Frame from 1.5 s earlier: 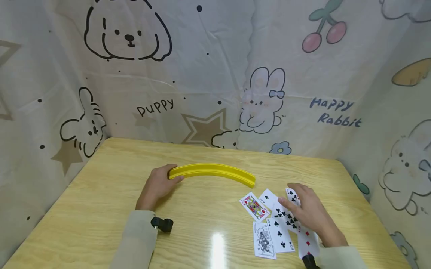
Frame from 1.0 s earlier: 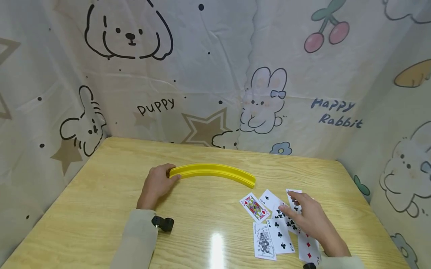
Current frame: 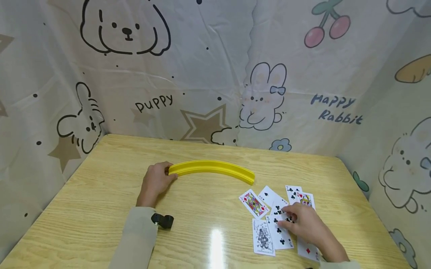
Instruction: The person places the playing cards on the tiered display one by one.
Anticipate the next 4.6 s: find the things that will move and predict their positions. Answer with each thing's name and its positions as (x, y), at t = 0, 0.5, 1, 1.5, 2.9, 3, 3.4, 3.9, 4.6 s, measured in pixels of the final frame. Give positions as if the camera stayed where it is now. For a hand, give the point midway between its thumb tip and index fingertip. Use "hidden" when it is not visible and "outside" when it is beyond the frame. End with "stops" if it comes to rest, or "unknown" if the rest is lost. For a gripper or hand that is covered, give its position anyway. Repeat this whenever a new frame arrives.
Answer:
three of clubs playing card: (279, 232) (279, 232) (279, 233) (280, 232) (274, 203) (272, 201) (267, 194) (260, 188) (253, 181)
right hand: (276, 215) (275, 218) (276, 220) (281, 218) (280, 196) (280, 194) (275, 188) (268, 183) (259, 178)

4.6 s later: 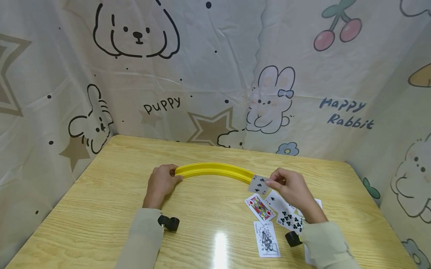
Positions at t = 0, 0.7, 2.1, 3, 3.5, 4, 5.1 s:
three of clubs playing card: (259, 185) (247, 176) (217, 165) (198, 161) (190, 160) stops
right hand: (266, 181) (254, 172) (224, 159) (204, 156) (196, 154) (194, 155) (204, 156)

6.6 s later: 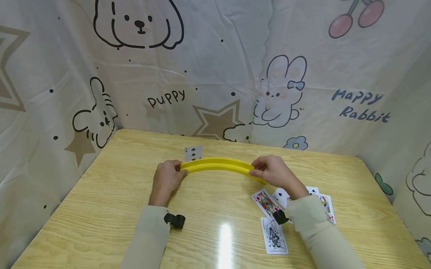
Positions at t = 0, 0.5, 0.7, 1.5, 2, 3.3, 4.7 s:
jack of diamonds playing card: (267, 203) (267, 203) (267, 203) (267, 203) (268, 205) (269, 203) (260, 185)
right hand: (249, 169) (257, 176) (259, 179) (261, 191) (260, 192) (264, 189) (265, 177)

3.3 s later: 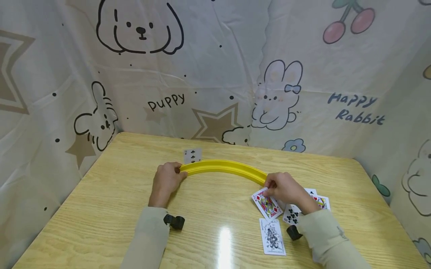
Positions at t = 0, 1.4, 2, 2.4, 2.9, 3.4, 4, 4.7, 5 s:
jack of diamonds playing card: (267, 204) (259, 186) (251, 179) (247, 176) (239, 172) (230, 170) (218, 166) (206, 164) (202, 164)
right hand: (263, 190) (263, 178) (257, 173) (252, 171) (245, 168) (237, 165) (224, 161) (213, 160) (209, 159)

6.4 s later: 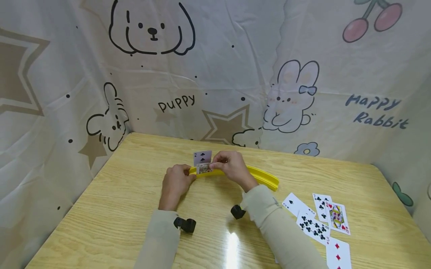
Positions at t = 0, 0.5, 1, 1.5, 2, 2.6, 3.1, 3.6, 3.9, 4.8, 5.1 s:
right hand: (211, 165) (214, 162) (225, 165) (241, 173) (254, 178) (269, 186) (282, 192) (291, 201) (297, 205) (297, 212) (297, 213)

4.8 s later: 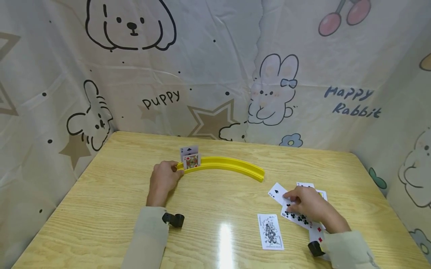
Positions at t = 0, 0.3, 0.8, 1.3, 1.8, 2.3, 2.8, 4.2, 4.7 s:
ten of clubs playing card: (297, 216) (297, 216) (297, 215) (292, 212) (285, 203) (273, 188) (266, 176) (238, 160) (230, 156)
right hand: (282, 202) (282, 202) (283, 201) (282, 196) (280, 188) (279, 178) (274, 169) (248, 156) (240, 152)

